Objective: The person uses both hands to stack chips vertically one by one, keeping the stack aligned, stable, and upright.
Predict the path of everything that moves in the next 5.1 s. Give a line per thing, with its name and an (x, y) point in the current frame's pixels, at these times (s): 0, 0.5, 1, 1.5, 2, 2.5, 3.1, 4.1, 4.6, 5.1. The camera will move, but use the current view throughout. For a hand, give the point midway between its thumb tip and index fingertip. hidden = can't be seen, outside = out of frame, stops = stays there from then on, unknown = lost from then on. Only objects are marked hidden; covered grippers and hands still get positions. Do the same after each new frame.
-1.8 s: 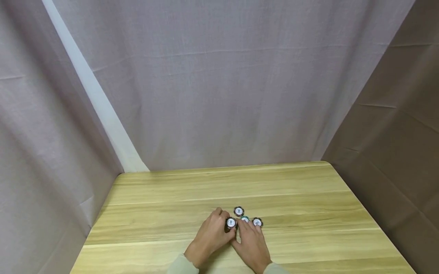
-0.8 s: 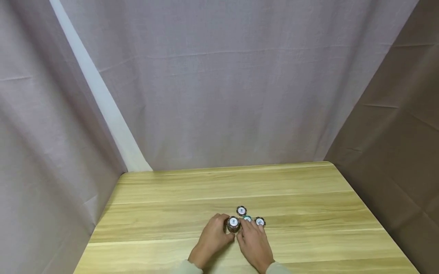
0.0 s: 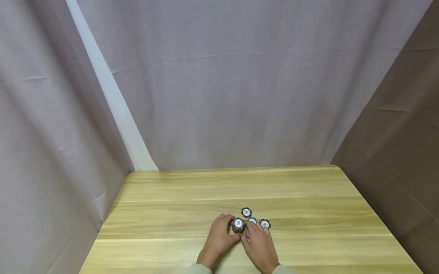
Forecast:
dark brown poker chip with white center: (265, 224) (265, 224) (264, 224) (264, 224) (264, 225) (266, 222) (259, 217) (240, 220) (238, 222) (237, 223)
right hand: (250, 227) (250, 226) (255, 221) (265, 222) (270, 224) (271, 222) (264, 217) (245, 219) (243, 222) (246, 214)

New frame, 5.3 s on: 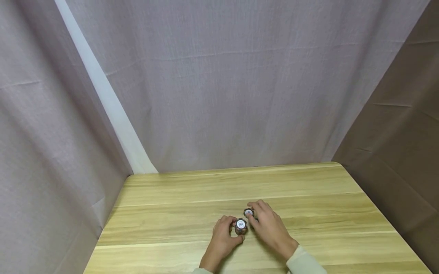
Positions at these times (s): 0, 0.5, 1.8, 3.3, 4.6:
green poker chip with white center: (255, 223) (255, 223) (259, 223) (258, 220) (241, 224)
right hand: (254, 209) (259, 219) (263, 221) (264, 219) (247, 223)

